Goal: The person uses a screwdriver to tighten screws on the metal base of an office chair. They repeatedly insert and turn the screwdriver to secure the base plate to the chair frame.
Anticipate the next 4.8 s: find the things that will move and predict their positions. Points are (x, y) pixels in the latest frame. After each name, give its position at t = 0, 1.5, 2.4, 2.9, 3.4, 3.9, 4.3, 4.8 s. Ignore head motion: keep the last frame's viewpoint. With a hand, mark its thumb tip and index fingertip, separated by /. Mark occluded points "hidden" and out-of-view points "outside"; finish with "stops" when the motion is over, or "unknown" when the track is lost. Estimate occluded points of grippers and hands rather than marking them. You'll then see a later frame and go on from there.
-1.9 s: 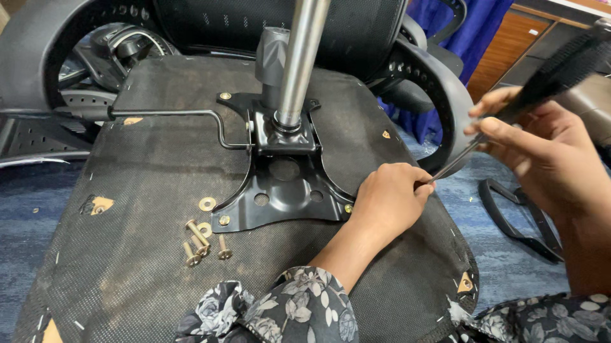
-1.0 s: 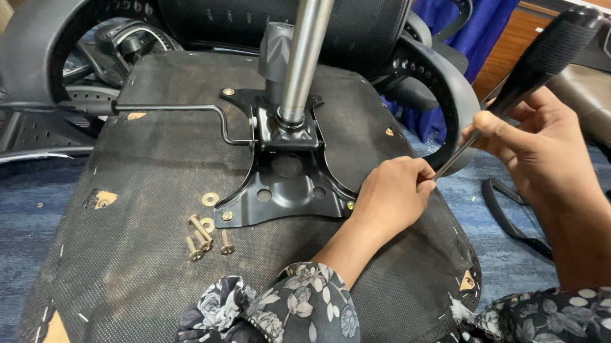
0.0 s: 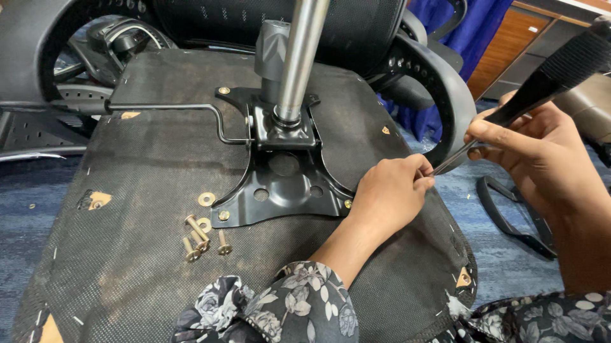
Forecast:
black-handled screwdriver: (516, 107) (506, 103) (490, 105) (496, 110) (499, 112) (500, 111) (499, 111) (481, 108)
right hand: (483, 125)/(492, 109) (491, 121)/(491, 103) (467, 123)/(476, 102) (472, 126)/(482, 107) (475, 129)/(486, 109) (475, 127)/(486, 109) (470, 128)/(479, 111) (479, 124)/(463, 104)

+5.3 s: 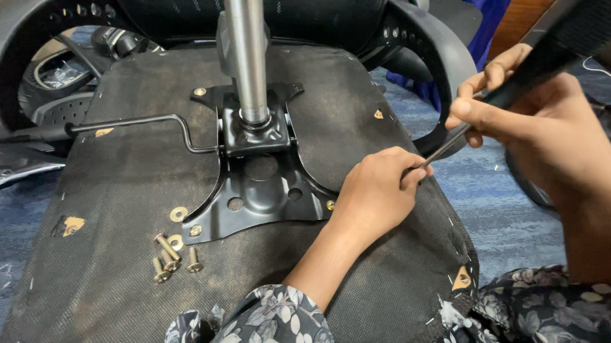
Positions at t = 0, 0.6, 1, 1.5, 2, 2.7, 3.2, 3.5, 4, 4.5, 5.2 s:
black-handled screwdriver: (506, 93) (464, 82) (455, 81) (481, 91) (486, 85) (487, 83) (485, 78) (494, 86) (488, 81) (474, 90) (483, 80)
left hand: (423, 170)/(425, 168) (426, 169)/(421, 161) (424, 175)/(421, 167) (435, 177)/(424, 171) (429, 174)/(419, 167) stops
right hand: (465, 106)/(483, 81) (438, 116)/(442, 96) (466, 100)/(450, 72) (449, 125)/(459, 94) (460, 106)/(474, 69) (461, 103)/(471, 71) (487, 97)/(466, 71) (468, 108)/(468, 85) (487, 98)/(460, 78) (463, 111)/(449, 93) (486, 103)/(482, 55)

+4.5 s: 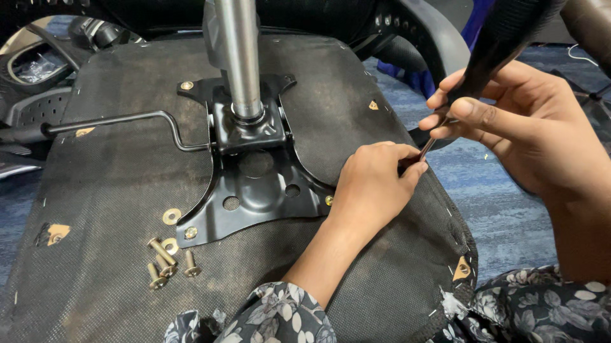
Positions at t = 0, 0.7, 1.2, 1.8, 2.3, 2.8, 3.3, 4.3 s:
black-handled screwdriver: (474, 82) (482, 72) (484, 77) (489, 73) (485, 71) (473, 64) (503, 73) (482, 71)
left hand: (425, 164)/(419, 157) (423, 165)/(416, 162) (427, 166)/(418, 163) (423, 166)/(417, 162) (423, 168)/(418, 158) (421, 160)/(420, 160) (420, 153)/(428, 144) (429, 160)/(431, 129)
right hand: (462, 104)/(447, 85) (485, 95)/(481, 46) (477, 99)/(463, 74) (472, 101)/(463, 76) (451, 98)/(472, 55) (474, 88)/(465, 71) (478, 91)/(486, 64) (460, 87)/(472, 60)

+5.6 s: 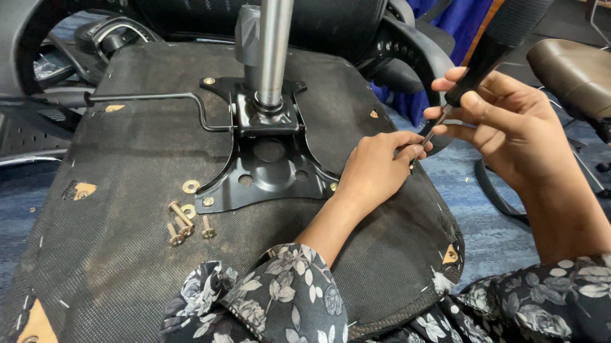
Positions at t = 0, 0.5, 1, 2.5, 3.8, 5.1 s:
black-handled screwdriver: (470, 79) (468, 79) (464, 81) (455, 81) (483, 85) (474, 87)
left hand: (421, 146)/(428, 145) (418, 149)/(421, 146) (415, 148)/(425, 148) (436, 129)/(428, 130) (444, 130)/(443, 120) (436, 133)/(440, 134)
right hand: (470, 97)/(453, 76) (455, 100)/(448, 72) (454, 103)/(451, 81) (440, 102)/(434, 88) (453, 107)/(456, 80) (469, 108)/(452, 81)

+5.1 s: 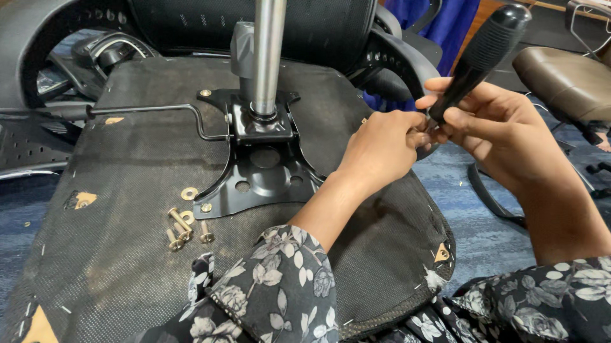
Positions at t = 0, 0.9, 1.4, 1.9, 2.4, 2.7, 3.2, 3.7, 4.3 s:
black-handled screwdriver: (454, 93) (455, 94) (455, 90) (474, 105) (463, 97) (448, 101) (454, 98) (459, 95) (442, 95)
left hand: (422, 137)/(426, 138) (429, 134)/(433, 132) (418, 150)/(431, 148) (437, 152)/(423, 143) (420, 150)/(415, 148) (408, 149)/(419, 147) (421, 145)/(419, 140) (426, 150)/(421, 144) (409, 150)/(425, 148)
right hand: (451, 113)/(435, 89) (435, 109)/(441, 80) (447, 110)/(440, 92) (440, 116)/(456, 111) (443, 123)/(434, 111) (443, 121)/(433, 106) (438, 115)/(434, 94) (435, 113)/(431, 99) (439, 114)/(429, 102)

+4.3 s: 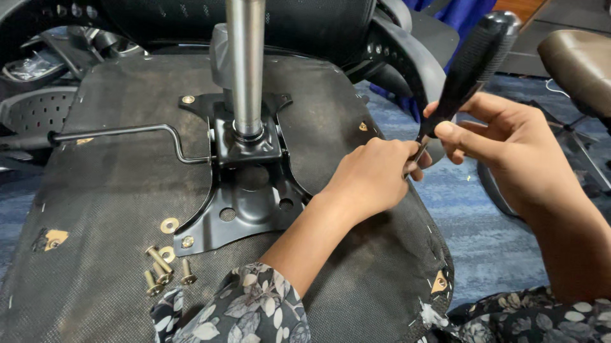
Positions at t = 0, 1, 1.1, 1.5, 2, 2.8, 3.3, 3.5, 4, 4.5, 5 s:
black-handled screwdriver: (447, 109) (442, 110) (444, 111) (452, 117) (448, 116) (460, 112) (446, 107) (452, 108) (461, 111) (451, 104) (452, 103)
left hand: (409, 168)/(426, 164) (418, 163)/(422, 153) (410, 160)/(422, 152) (419, 160)/(430, 169) (419, 158)/(419, 152) (429, 164)/(417, 151) (420, 156)/(419, 154) (421, 159)/(424, 154) (424, 159)/(421, 154) stops
right hand: (442, 131)/(432, 115) (424, 138)/(425, 115) (421, 137)/(426, 117) (440, 143)/(422, 112) (426, 148)/(432, 119) (438, 127)/(446, 113) (446, 127)/(435, 97) (440, 129)/(435, 109) (438, 133)/(441, 111) (447, 126)/(440, 80) (447, 125)/(446, 81)

